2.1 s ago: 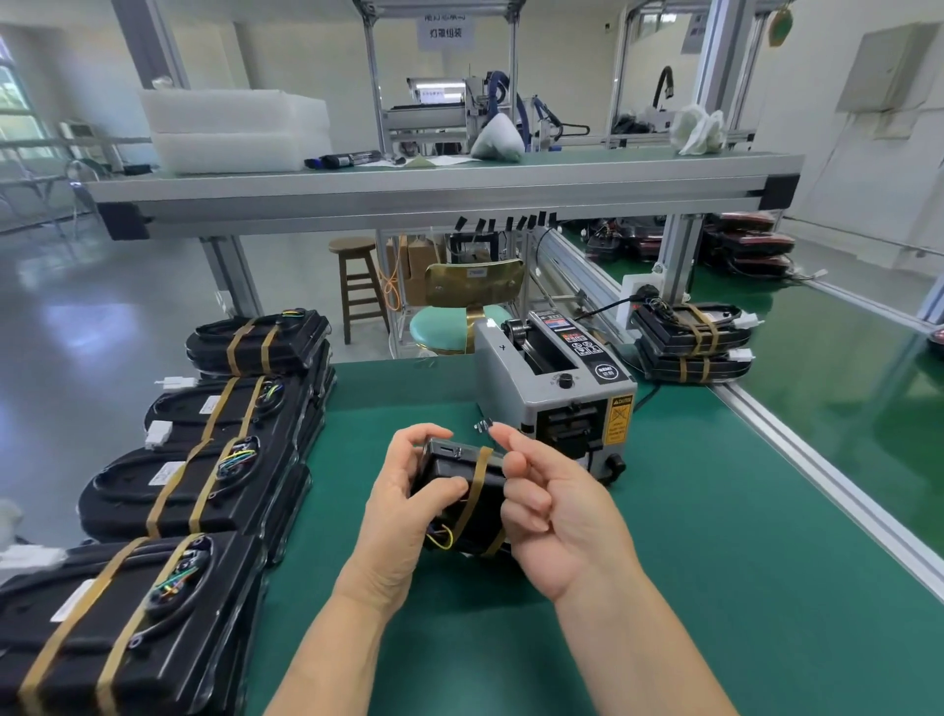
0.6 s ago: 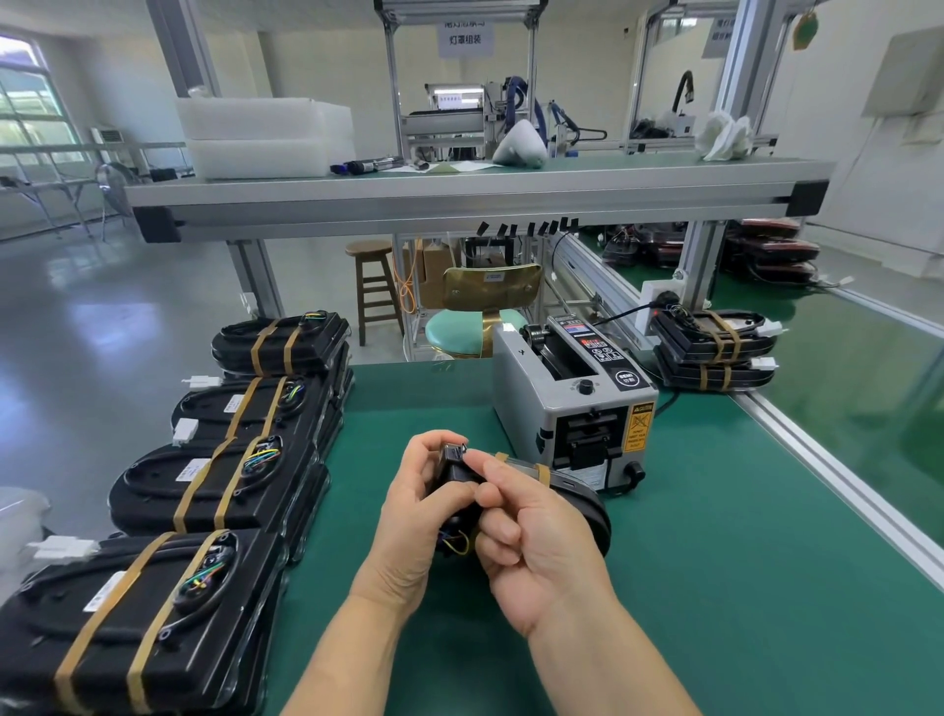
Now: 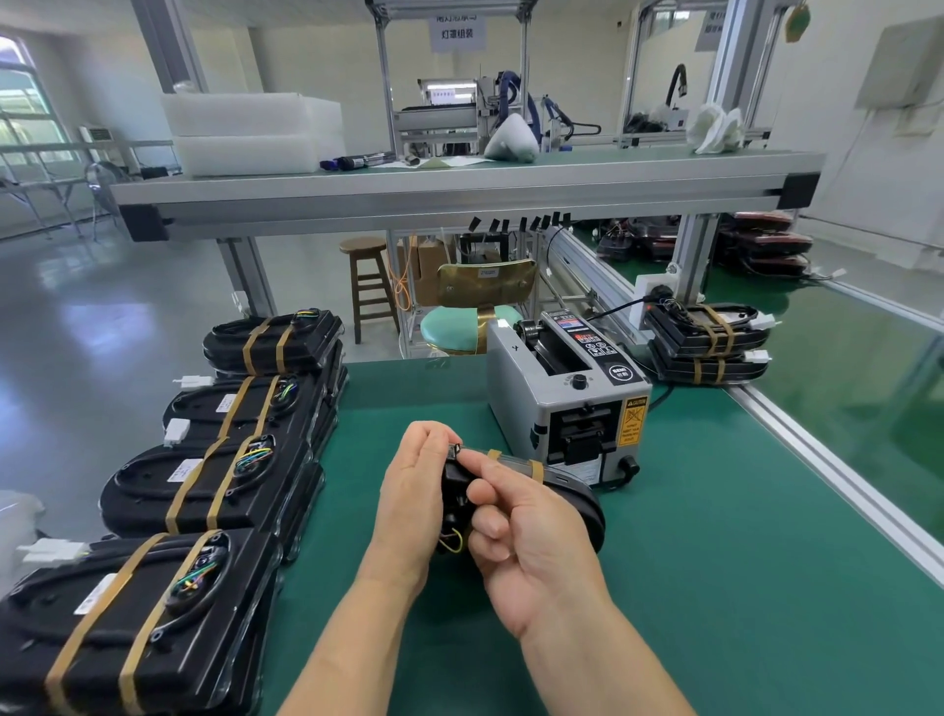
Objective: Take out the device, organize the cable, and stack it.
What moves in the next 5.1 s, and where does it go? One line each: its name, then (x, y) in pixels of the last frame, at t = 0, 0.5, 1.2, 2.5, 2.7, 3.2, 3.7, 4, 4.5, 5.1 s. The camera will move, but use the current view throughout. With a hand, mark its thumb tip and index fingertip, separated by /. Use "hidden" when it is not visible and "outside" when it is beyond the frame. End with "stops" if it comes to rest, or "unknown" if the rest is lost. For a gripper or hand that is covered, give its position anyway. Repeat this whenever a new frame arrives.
black lamp unit with tan bands and cable: (516, 502) (516, 502) (494, 507) (514, 515) (513, 514) (520, 514) (528, 514) stops
left hand: (441, 432)/(456, 453) (447, 430)/(470, 453) (462, 440)/(463, 454) (493, 457)/(495, 455) (491, 458)/(497, 460) (509, 460)/(539, 451) (553, 476)/(541, 457) (552, 474)/(541, 458) (554, 471)/(551, 444) (548, 473)/(555, 464)
right hand: (464, 467)/(451, 461) (464, 467)/(452, 464) (536, 456)/(523, 439) (597, 431)/(597, 433) (598, 429)/(595, 433) (593, 436)/(588, 436) (580, 457)/(576, 457) (571, 472)/(566, 469) (564, 478)/(553, 470) (565, 482)/(555, 472)

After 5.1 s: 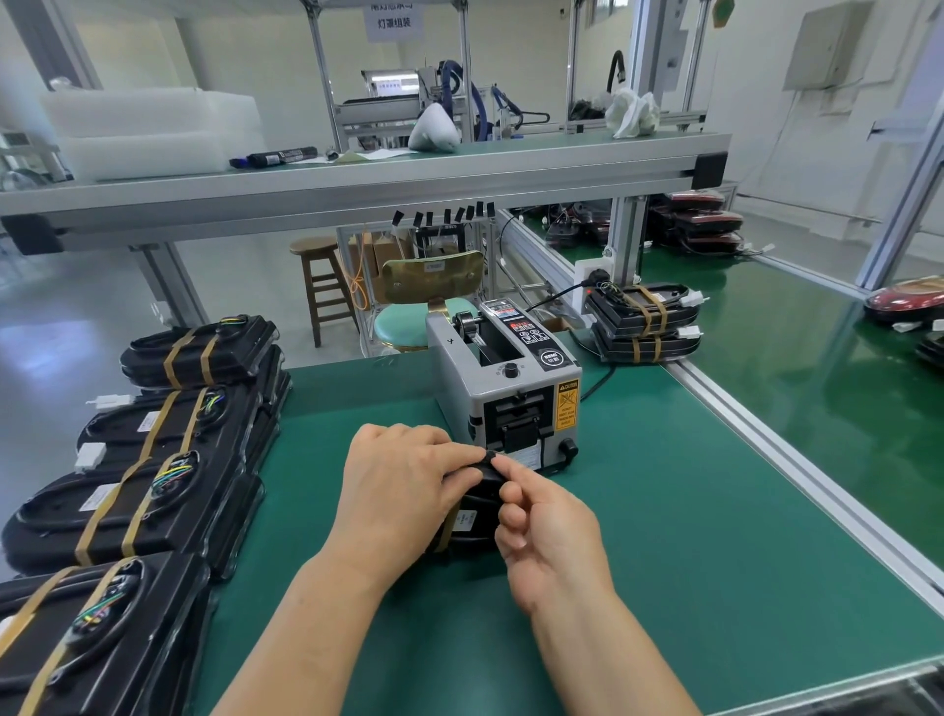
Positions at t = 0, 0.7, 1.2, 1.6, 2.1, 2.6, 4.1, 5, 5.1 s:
black lamp unit with tan bands and cable: (462, 506) (460, 506) (454, 501) (441, 499) (452, 469) (448, 476) (429, 488) stops
left hand: (477, 464)/(484, 454) (480, 453)/(498, 433) (488, 468)/(503, 436) (520, 506)/(498, 451) (480, 472)/(477, 410) (451, 472)/(449, 412) (432, 489)/(424, 421) (429, 487)/(433, 422) (421, 487)/(432, 420)
right hand: (496, 471)/(487, 462) (535, 456)/(524, 446) (533, 412)/(535, 418) (528, 418)/(525, 421) (528, 399)/(541, 410) (490, 403)/(478, 409) (443, 430)/(439, 431) (479, 433)/(460, 409) (471, 437)/(455, 407)

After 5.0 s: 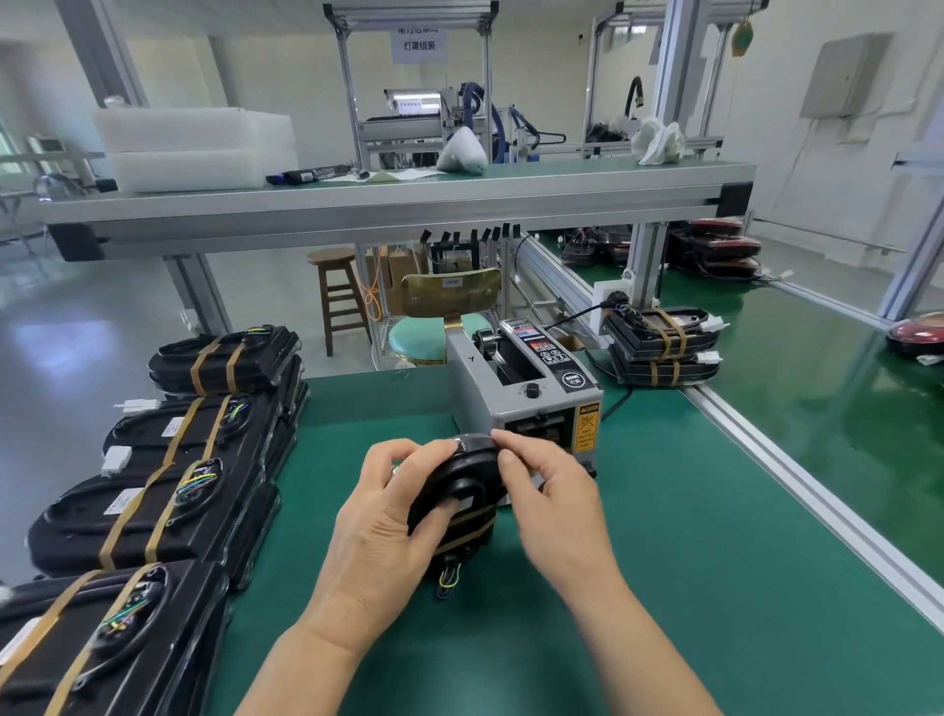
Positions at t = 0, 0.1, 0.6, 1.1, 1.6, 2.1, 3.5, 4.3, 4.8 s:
black lamp unit with tan bands and cable: (457, 505) (455, 505) (422, 524) (414, 534) (467, 511) (495, 524) (511, 518) (511, 521) (503, 521)
left hand: (452, 506)/(460, 441) (443, 505)/(458, 439) (415, 507)/(447, 427) (437, 518)/(439, 455) (447, 511)/(451, 449) (457, 563)/(455, 498) (453, 561)/(467, 501) (458, 558)/(475, 494) (471, 557)/(497, 487)
right hand: (503, 454)/(484, 428) (494, 457)/(479, 426) (547, 443)/(534, 436) (551, 438)/(551, 444) (552, 435)/(558, 442) (504, 467)/(499, 471) (496, 516)/(476, 515) (599, 448)/(593, 426) (591, 448)/(552, 459)

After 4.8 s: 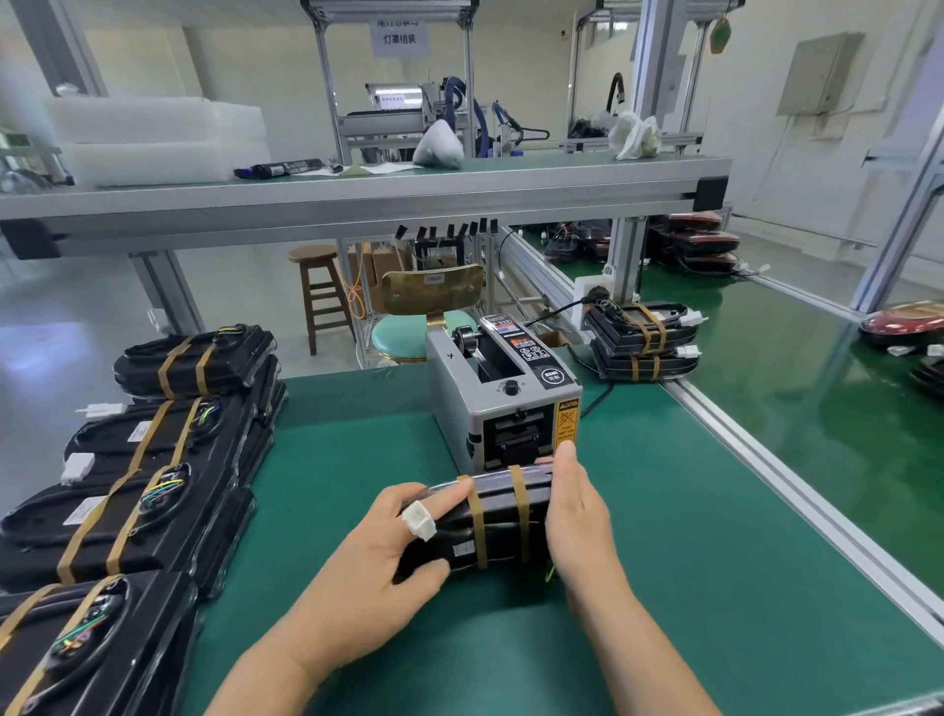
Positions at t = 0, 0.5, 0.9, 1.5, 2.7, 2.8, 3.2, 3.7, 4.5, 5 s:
black lamp unit with tan bands and cable: (481, 521) (470, 521) (474, 522) (464, 524) (456, 527) stops
left hand: (448, 559)/(474, 487) (442, 470)/(429, 349) (522, 496)/(501, 437) (513, 487)/(486, 475) (513, 495)/(502, 485) (513, 493)/(502, 484) (516, 494)/(505, 480) (517, 502)/(516, 468) (514, 495)/(516, 479) (516, 496)/(518, 481)
right hand: (569, 444)/(531, 456) (544, 441)/(524, 447) (539, 440)/(517, 448) (535, 433)/(535, 440) (538, 465)/(535, 458) (538, 473)/(535, 463) (534, 472)/(530, 462) (535, 478)/(528, 466) (541, 480)/(528, 466) (553, 481)/(544, 472)

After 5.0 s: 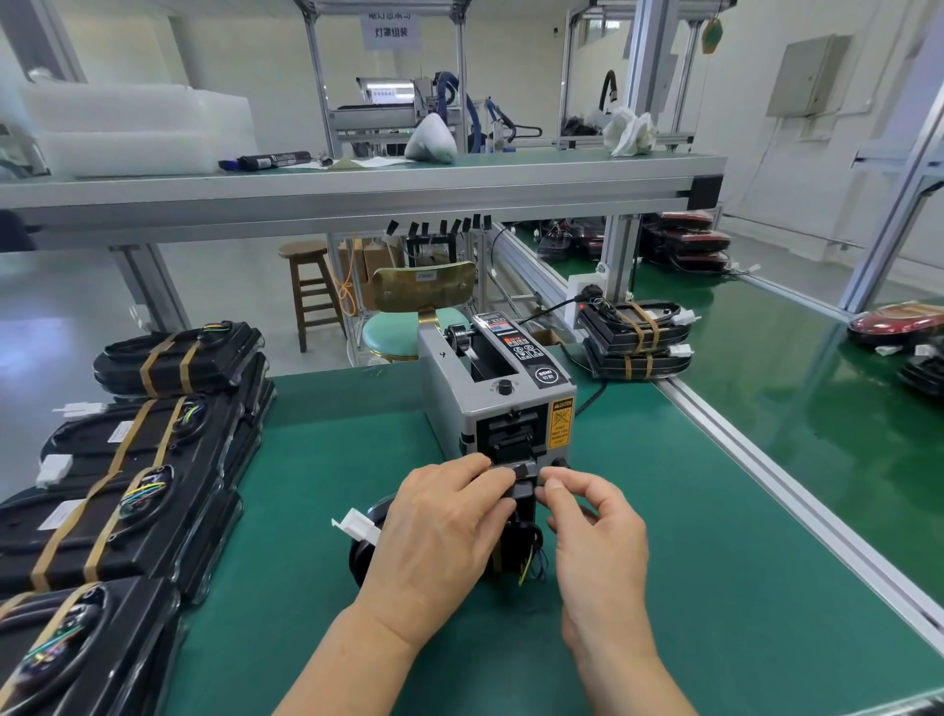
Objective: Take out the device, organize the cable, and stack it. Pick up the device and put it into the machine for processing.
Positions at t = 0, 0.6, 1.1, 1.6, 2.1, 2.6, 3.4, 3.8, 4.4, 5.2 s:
black lamp unit with tan bands and cable: (447, 528) (448, 528) (445, 525) (427, 514) (277, 415) (134, 396) (139, 408) (110, 402) (170, 393) (170, 393)
left hand: (510, 498)/(512, 483) (511, 504)/(495, 468) (458, 532)/(403, 471) (406, 541)/(370, 497) (236, 383)/(176, 356) (66, 372)/(29, 361) (84, 389)/outside (200, 337)/(194, 321) (494, 511)/(506, 514) (614, 433)/(599, 390)
right hand: (548, 483)/(539, 474) (528, 446)/(524, 465) (512, 447)/(507, 482) (456, 552)/(478, 486) (288, 436)/(325, 415) (116, 416)/(170, 391) (128, 449)/(211, 394) (235, 418)/(302, 384) (509, 526)/(495, 535) (644, 389)/(647, 381)

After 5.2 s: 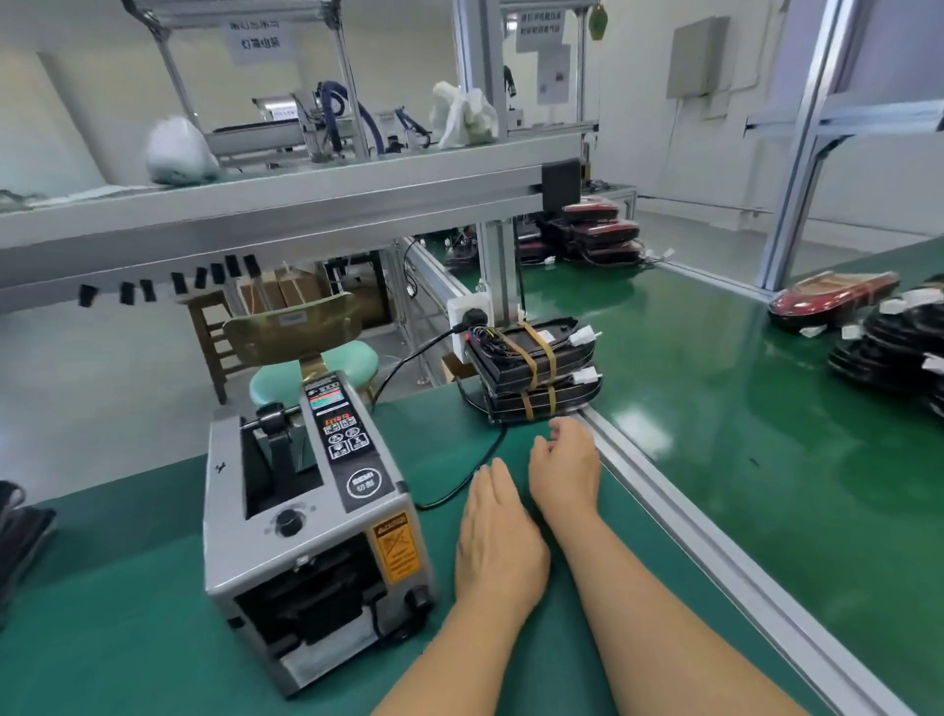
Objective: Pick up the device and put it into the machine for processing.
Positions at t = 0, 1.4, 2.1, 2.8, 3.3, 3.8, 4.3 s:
black lamp unit with tan bands and cable: (531, 351) (527, 352) (559, 394) (622, 528) (534, 637) (497, 700) outside
black lamp unit with tan bands and cable: (537, 396) (559, 391) (583, 444) (638, 585) (628, 553) stops
left hand: (509, 509)/(486, 451) (518, 375)/(507, 304) (533, 431)/(549, 386) (566, 586)/(608, 519) outside/(511, 662) outside outside
right hand: (546, 435)/(551, 422) (560, 421)/(563, 431) (597, 474)/(599, 485) (681, 594)/(681, 595) (674, 585)/(582, 578) (568, 715)/(557, 677) outside/(378, 704)

